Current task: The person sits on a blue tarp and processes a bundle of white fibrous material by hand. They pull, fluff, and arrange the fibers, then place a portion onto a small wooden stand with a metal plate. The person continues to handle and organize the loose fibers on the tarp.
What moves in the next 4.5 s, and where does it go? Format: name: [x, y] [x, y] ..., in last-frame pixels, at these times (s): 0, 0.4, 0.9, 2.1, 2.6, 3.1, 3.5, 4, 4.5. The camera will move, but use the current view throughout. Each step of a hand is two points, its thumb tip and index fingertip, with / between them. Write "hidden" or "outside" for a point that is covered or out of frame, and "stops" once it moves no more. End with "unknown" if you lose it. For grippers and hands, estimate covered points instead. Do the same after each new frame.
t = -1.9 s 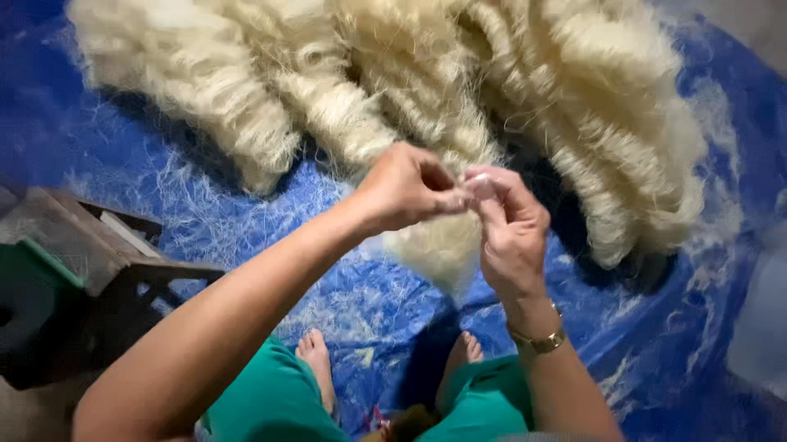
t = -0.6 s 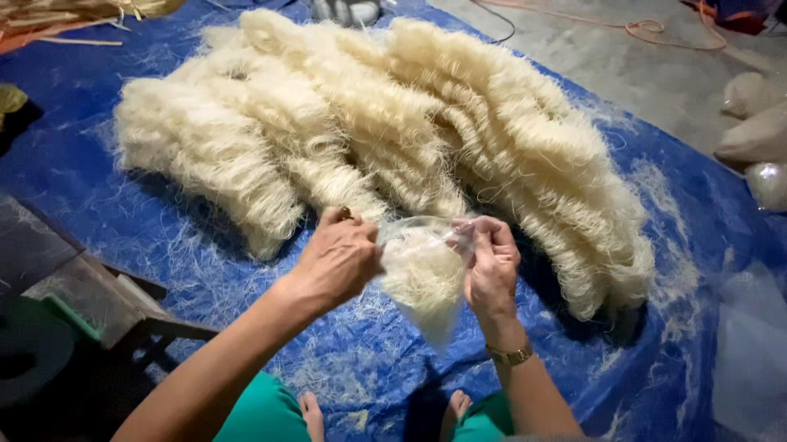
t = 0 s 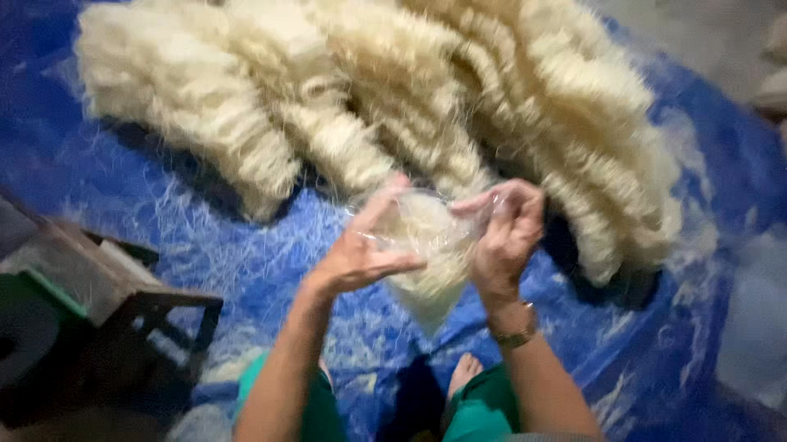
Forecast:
small clear plastic bag of white fibers: [428, 252] [410, 251] [387, 274] [428, 302] [417, 326] [411, 322] [419, 316] stops
left hand: [427, 273]/[409, 190] [356, 211]/[374, 213] [344, 238]/[368, 234] [411, 285]/[432, 276] [415, 301]/[418, 285] [376, 294]/[396, 286] [403, 296]/[412, 286] [395, 294]/[402, 286] [401, 293]/[406, 278]
right hand: [514, 195]/[501, 203] [439, 194]/[433, 192] [407, 267]/[451, 210] [444, 283]/[453, 289] [428, 303]/[431, 300] [463, 314]/[472, 286] [437, 293]/[427, 283] [485, 288]/[484, 284] [496, 283]/[497, 273]

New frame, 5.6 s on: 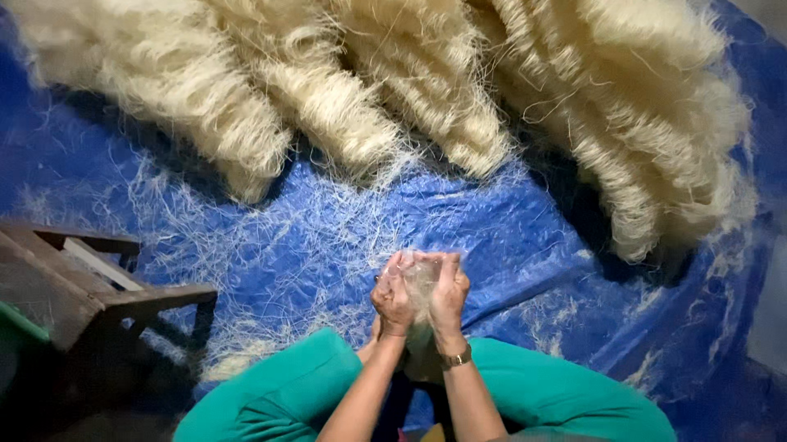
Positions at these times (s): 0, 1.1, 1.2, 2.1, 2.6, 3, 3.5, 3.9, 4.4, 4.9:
small clear plastic bag of white fibers: [421, 295] [409, 295] [416, 294] [411, 291] [403, 290] [402, 292] [406, 310] [408, 318] [410, 312] [420, 309]
left hand: [396, 274]/[403, 261] [385, 254]/[396, 246] [394, 256]/[399, 241] [391, 253]/[401, 247] [383, 251]/[396, 247] [386, 256]/[401, 245] [405, 249]/[411, 258] [420, 277]/[407, 227] [423, 270]/[429, 261] [440, 270]/[435, 285]
right hand: [454, 258]/[419, 261] [463, 248]/[451, 251] [472, 250]/[466, 245] [445, 250]/[436, 249] [433, 261]/[432, 258] [438, 256]/[432, 254] [437, 248]/[426, 253] [418, 246]/[413, 256] [435, 247]/[427, 247] [437, 233]/[429, 247]

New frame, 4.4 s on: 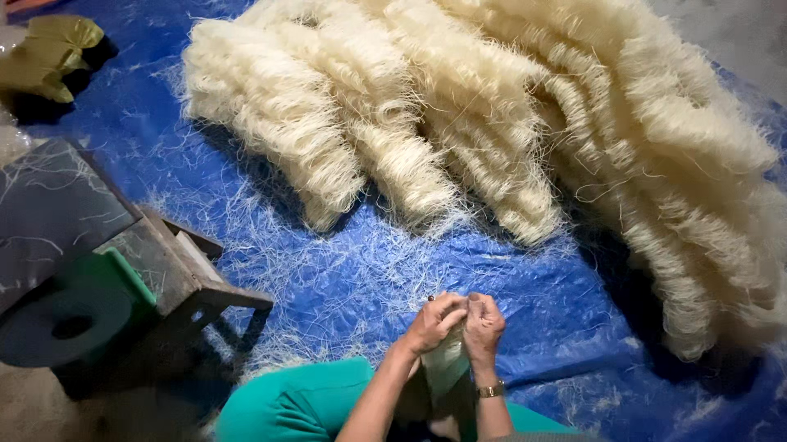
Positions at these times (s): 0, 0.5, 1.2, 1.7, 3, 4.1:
small clear plastic bag of white fibers: [446, 356] [456, 357] [466, 350] [464, 350] [465, 359] [441, 366]
left hand: [464, 317]/[471, 310] [481, 320]/[474, 333] [488, 300]/[484, 313] [471, 305]/[474, 318] [480, 338]/[487, 328] [457, 347]/[466, 329]
right hand: [478, 298]/[471, 298] [481, 288]/[472, 300] [498, 315]/[499, 336] [490, 302]/[485, 311] [485, 327]/[479, 319] [454, 350]/[459, 340]

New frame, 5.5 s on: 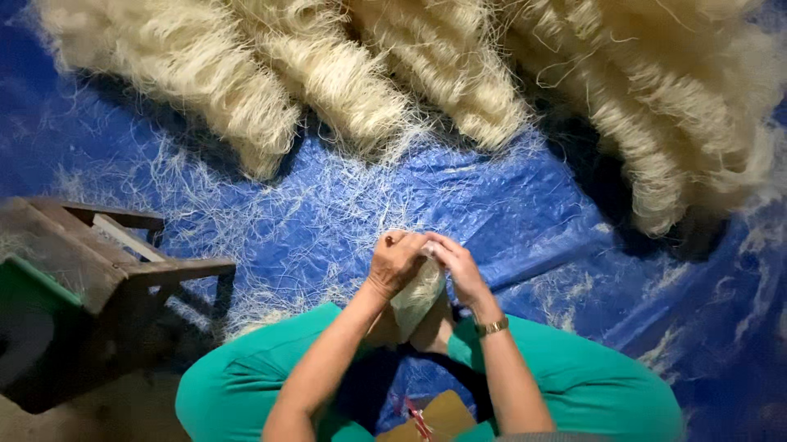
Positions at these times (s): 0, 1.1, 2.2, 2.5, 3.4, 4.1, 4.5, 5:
small clear plastic bag of white fibers: [418, 292] [429, 305] [380, 240] [416, 280] [412, 219] [410, 235] [426, 222] [395, 182]
left hand: [427, 254]/[434, 243] [402, 272]/[393, 304] [335, 231]/[344, 263] [384, 273]/[381, 300] [416, 231]/[415, 214] [399, 193]/[402, 189] [391, 177]/[395, 186] [398, 219]/[411, 214]
right hand: [434, 252]/[425, 243] [498, 220]/[475, 220] [408, 211]/[404, 233] [438, 234]/[447, 253] [404, 207]/[383, 205] [411, 205]/[402, 183] [389, 198]/[386, 201] [427, 173]/[413, 177]

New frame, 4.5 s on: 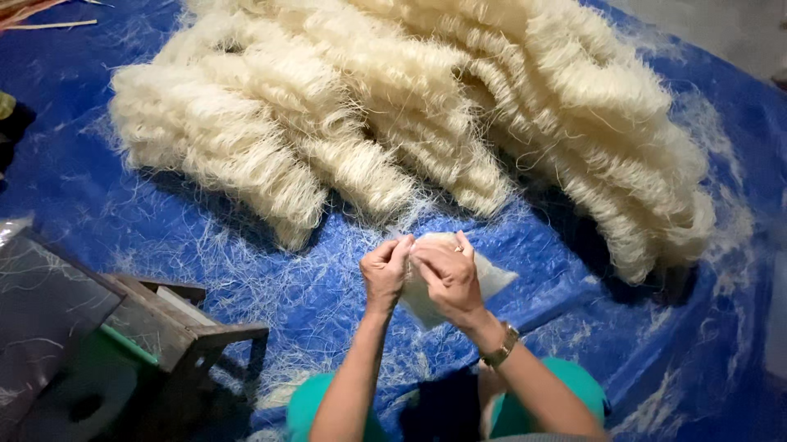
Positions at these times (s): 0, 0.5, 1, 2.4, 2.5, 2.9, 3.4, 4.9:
small clear plastic bag of white fibers: [440, 282] [418, 253] [445, 367] [425, 318] [428, 320] [412, 290] [432, 307] [402, 295]
left hand: [409, 248]/[413, 255] [422, 280]/[431, 276] [414, 380]/[420, 397] [425, 293]/[427, 300] [429, 295]/[430, 296] [430, 289]/[433, 286] [428, 293]/[429, 292] [420, 288]/[420, 287]
right hand: [413, 265]/[410, 267] [440, 246]/[430, 249] [456, 371]/[462, 385] [421, 294]/[416, 297] [426, 292]/[421, 302] [428, 271]/[427, 274] [431, 274]/[431, 276] [422, 284]/[419, 285]

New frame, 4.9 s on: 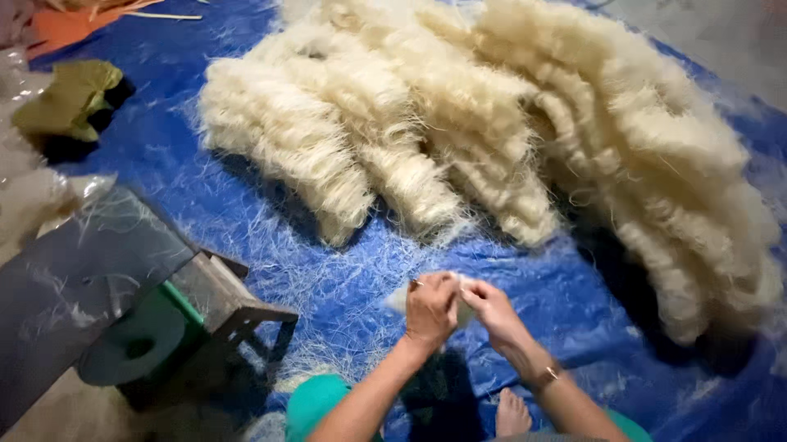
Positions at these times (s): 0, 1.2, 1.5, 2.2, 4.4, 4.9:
small clear plastic bag of white fibers: [437, 302] [463, 309] [450, 323] [445, 341] hidden hidden
left hand: [456, 298]/[457, 296] [459, 309]/[450, 306] [454, 313]/[451, 317] [460, 356]/[444, 346] outside outside/[510, 436]
right hand: [458, 294]/[455, 295] [459, 300]/[470, 294] [456, 316]/[451, 300] [447, 350]/[453, 351] unknown

